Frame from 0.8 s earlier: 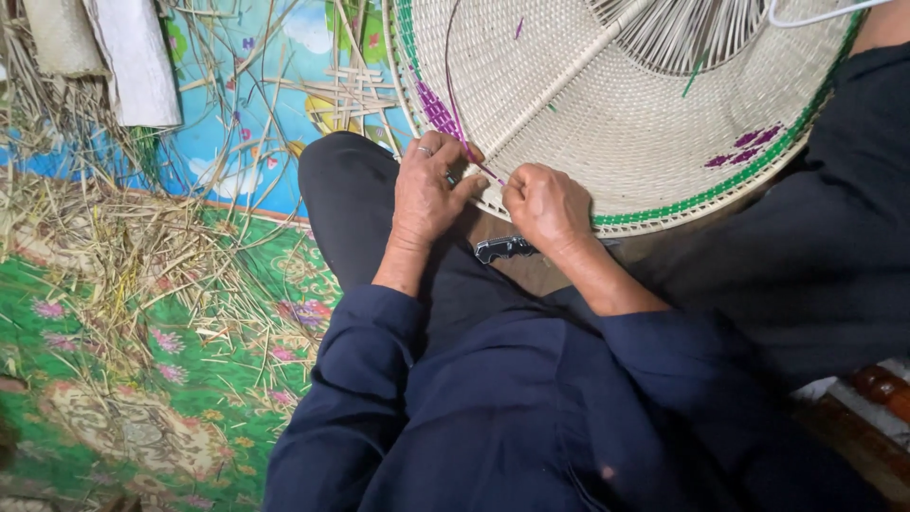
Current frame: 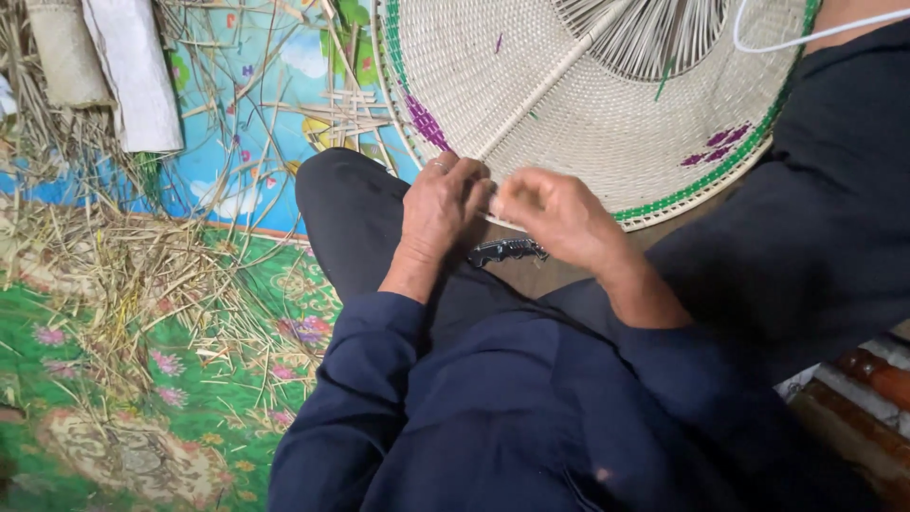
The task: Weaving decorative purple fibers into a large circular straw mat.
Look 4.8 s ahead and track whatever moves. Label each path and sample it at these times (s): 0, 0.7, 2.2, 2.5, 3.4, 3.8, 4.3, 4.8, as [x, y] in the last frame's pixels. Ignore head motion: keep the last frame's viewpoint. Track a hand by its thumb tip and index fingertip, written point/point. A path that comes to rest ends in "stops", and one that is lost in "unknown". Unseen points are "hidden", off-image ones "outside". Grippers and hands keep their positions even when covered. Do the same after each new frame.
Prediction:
thin purple fiber strand: [413, 102] [392, 97] [403, 90] [415, 129] [412, 125] [400, 112] [407, 123] [488, 185]
left hand: [491, 185]/[479, 179] [481, 181]/[471, 171] [482, 189]/[479, 177] [505, 200]/[506, 192] [517, 217]/[498, 204] [495, 194]/[477, 190] [487, 191]/[471, 187] [480, 180]/[463, 182]
right hand: [495, 207]/[501, 217] [525, 206]/[515, 199] [519, 205]/[515, 197] [522, 206]/[516, 200] stops

